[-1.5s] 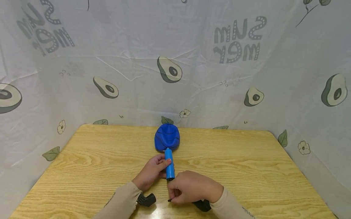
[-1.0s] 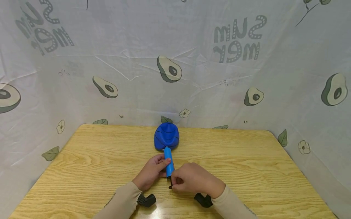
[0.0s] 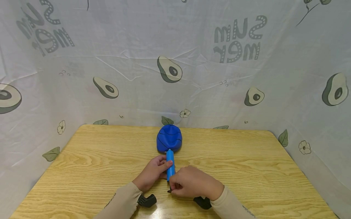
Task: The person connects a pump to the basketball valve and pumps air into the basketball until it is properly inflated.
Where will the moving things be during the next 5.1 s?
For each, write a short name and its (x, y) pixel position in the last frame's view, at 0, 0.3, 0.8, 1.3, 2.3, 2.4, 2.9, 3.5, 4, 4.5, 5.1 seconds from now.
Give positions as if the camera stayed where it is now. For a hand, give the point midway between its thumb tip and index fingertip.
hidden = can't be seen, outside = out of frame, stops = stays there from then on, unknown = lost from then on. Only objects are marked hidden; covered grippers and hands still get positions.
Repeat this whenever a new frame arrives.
right hand: (177, 192) (176, 198) (176, 197) (177, 187) (173, 206) (173, 205) (176, 190) (175, 190) (174, 201) (174, 189) (174, 189)

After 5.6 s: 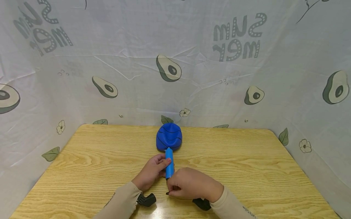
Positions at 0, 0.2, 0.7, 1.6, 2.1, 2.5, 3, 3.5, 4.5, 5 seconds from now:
right hand: (174, 194) (174, 198) (174, 197) (175, 189) (175, 195) (175, 203) (175, 199) (176, 188) (175, 191) (175, 206)

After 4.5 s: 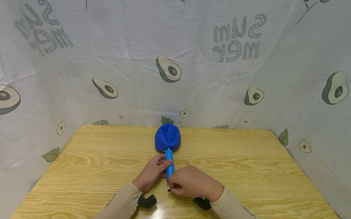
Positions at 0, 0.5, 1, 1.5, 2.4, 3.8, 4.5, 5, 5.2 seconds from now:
right hand: (176, 192) (176, 206) (176, 199) (176, 185) (178, 190) (176, 187) (177, 203) (176, 189) (175, 186)

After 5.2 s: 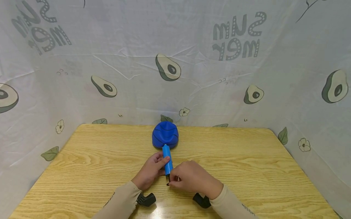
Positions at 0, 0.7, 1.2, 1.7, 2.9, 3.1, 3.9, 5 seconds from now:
right hand: (175, 185) (176, 194) (176, 194) (175, 185) (178, 190) stops

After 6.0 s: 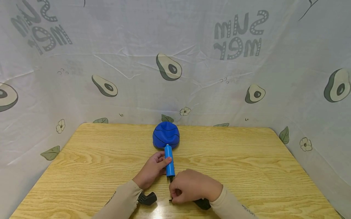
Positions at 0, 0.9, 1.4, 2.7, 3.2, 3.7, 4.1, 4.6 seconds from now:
right hand: (177, 201) (178, 188) (177, 199) (177, 186) (177, 193) (176, 203) (178, 193) (176, 185)

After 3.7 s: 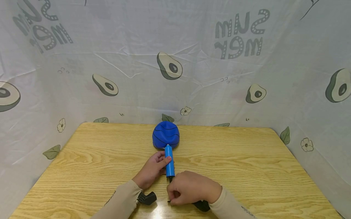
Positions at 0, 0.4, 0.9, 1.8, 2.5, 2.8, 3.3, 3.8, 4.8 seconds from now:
right hand: (176, 203) (178, 192) (177, 185) (176, 200) (178, 192) (178, 185) (178, 187) (176, 197) (177, 184)

